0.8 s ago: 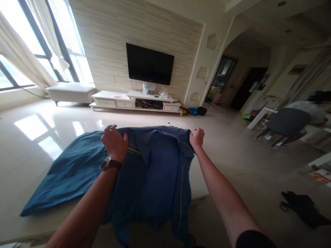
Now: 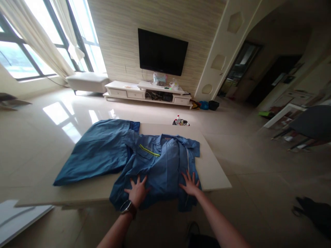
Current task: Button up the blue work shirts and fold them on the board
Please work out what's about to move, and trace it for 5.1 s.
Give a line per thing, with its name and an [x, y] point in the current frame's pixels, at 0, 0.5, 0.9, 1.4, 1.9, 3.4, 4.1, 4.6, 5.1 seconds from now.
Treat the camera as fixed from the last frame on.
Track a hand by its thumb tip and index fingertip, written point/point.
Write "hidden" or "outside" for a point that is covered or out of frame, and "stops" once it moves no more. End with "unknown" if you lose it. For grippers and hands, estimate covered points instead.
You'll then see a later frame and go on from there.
blue work shirt with yellow stripe: [161, 171] [160, 168] [162, 161] [165, 155] [165, 156] [164, 157] stops
left hand: [148, 188]/[147, 176] [151, 186]/[147, 174] [156, 171]/[152, 162] [156, 169]/[153, 159] [142, 193]/[147, 183] [159, 185]/[165, 182] [166, 185]/[167, 183] stops
right hand: [180, 185]/[182, 174] [181, 174]/[182, 168] [179, 168]/[180, 162] [184, 160]/[185, 156] [188, 178]/[189, 177] [174, 177]/[174, 176] [172, 181]/[170, 182] [171, 183]/[168, 183] [169, 184]/[165, 183]

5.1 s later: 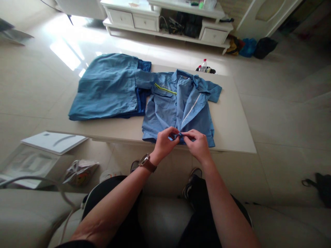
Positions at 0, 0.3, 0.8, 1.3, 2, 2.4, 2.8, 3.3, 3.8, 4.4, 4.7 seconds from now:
right hand: [185, 136]/[179, 135] [184, 135]/[179, 134] [183, 135]/[182, 135] [183, 136]/[184, 138] [184, 137]/[183, 140] [183, 138]/[182, 141] [182, 137]/[183, 140] [183, 135]/[184, 137] [184, 134]/[185, 136] [185, 136]/[186, 138] [184, 138]/[185, 141]

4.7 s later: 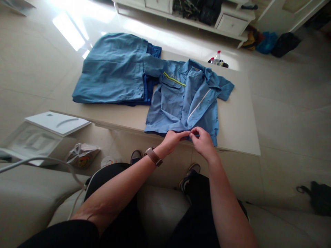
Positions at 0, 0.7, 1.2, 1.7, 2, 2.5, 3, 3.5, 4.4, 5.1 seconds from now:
blue work shirt with yellow stripe: [186, 101] [185, 101] [185, 102] [185, 106] stops
left hand: [190, 132]/[187, 133] [187, 145]/[183, 143] [180, 130]/[180, 133] [174, 136]/[174, 134] [178, 133]/[178, 133] [180, 128]/[182, 129] [181, 128]/[184, 127] [181, 128]/[185, 129] [189, 128]/[187, 127] [186, 129]/[181, 127]
right hand: [190, 133]/[191, 136] [189, 133]/[190, 135] [193, 135]/[192, 125] [191, 131]/[189, 133] [196, 130]/[196, 126] [191, 133]/[188, 124] [187, 132]/[186, 125] [190, 129]/[188, 124] [189, 130]/[191, 127] [187, 131]/[187, 128]

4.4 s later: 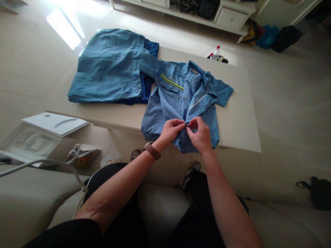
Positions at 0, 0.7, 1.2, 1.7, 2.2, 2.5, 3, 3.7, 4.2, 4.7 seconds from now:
left hand: [188, 126]/[186, 125] [185, 126]/[180, 125] [185, 124]/[176, 121] [186, 127]/[178, 124] [187, 126]/[177, 123] [188, 127]/[178, 124] [187, 126]/[178, 123] [189, 127]/[185, 128] [187, 129]/[185, 130] [186, 129]/[183, 134]

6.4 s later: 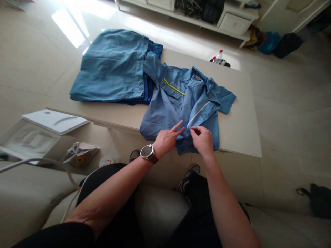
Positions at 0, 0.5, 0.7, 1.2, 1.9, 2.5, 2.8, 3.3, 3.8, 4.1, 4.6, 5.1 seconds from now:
left hand: [174, 139]/[184, 130] [176, 129]/[176, 132] [176, 129]/[178, 133] [183, 119]/[185, 120] [186, 125]/[188, 124] [184, 129]/[186, 123] [184, 129]/[187, 124] [192, 130]/[187, 124] [187, 128]/[183, 121] [187, 128]/[183, 128] [187, 128]/[186, 133] [187, 127]/[186, 133]
right hand: [192, 130]/[189, 130] [194, 134]/[194, 123] [195, 132]/[196, 121] [201, 130]/[197, 120] [190, 129]/[192, 121] [191, 127]/[190, 123] [190, 128]/[190, 123] [192, 130]/[191, 126] [190, 128]/[189, 128] [190, 128]/[189, 131] stops

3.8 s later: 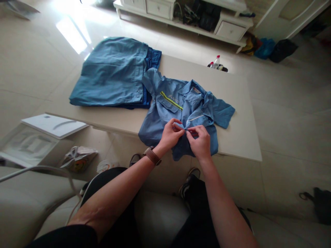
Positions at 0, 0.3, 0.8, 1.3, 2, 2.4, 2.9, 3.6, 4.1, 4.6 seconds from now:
left hand: [185, 132]/[182, 125] [185, 132]/[181, 132] [186, 132]/[184, 137] [185, 131]/[184, 136] [186, 134]/[185, 136] [180, 141]/[181, 142] [175, 137]/[177, 136] [178, 136]/[178, 139] [176, 134]/[177, 137] [179, 129]/[182, 128]
right hand: [188, 132]/[187, 132] [188, 132]/[187, 135] [187, 134]/[186, 137] [188, 133]/[188, 135] [189, 131]/[189, 133] [188, 133]/[189, 133] [197, 129]/[200, 128] [196, 130]/[200, 126] [195, 131]/[199, 127] [193, 131]/[194, 125]

